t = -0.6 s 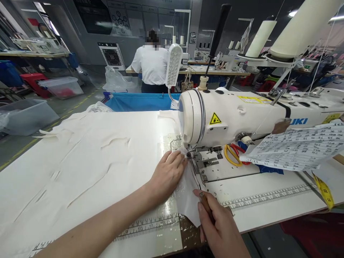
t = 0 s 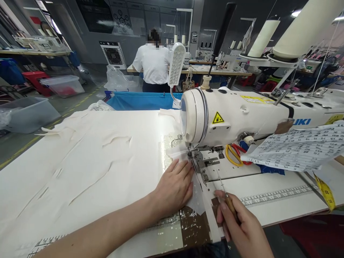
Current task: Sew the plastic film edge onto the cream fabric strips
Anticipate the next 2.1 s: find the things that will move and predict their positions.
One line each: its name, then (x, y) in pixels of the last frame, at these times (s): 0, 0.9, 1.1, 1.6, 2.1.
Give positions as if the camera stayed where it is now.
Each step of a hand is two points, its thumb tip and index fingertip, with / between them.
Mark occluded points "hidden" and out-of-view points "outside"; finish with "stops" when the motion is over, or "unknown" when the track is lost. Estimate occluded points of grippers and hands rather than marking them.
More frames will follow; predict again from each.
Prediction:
wooden-handled awl: (229, 202) (231, 203) (231, 203) (231, 201) (205, 204)
cream fabric strip with translucent plastic film: (188, 171) (181, 158) (181, 157) (179, 153) (177, 148)
left hand: (194, 183)/(196, 169) (194, 188)/(197, 171) (195, 188)/(197, 172) (194, 184)/(195, 169) (188, 177)/(191, 167)
right hand: (220, 200)/(214, 193) (221, 199)/(215, 192) (221, 199)/(215, 192) (221, 200)/(217, 189) (200, 198)/(192, 188)

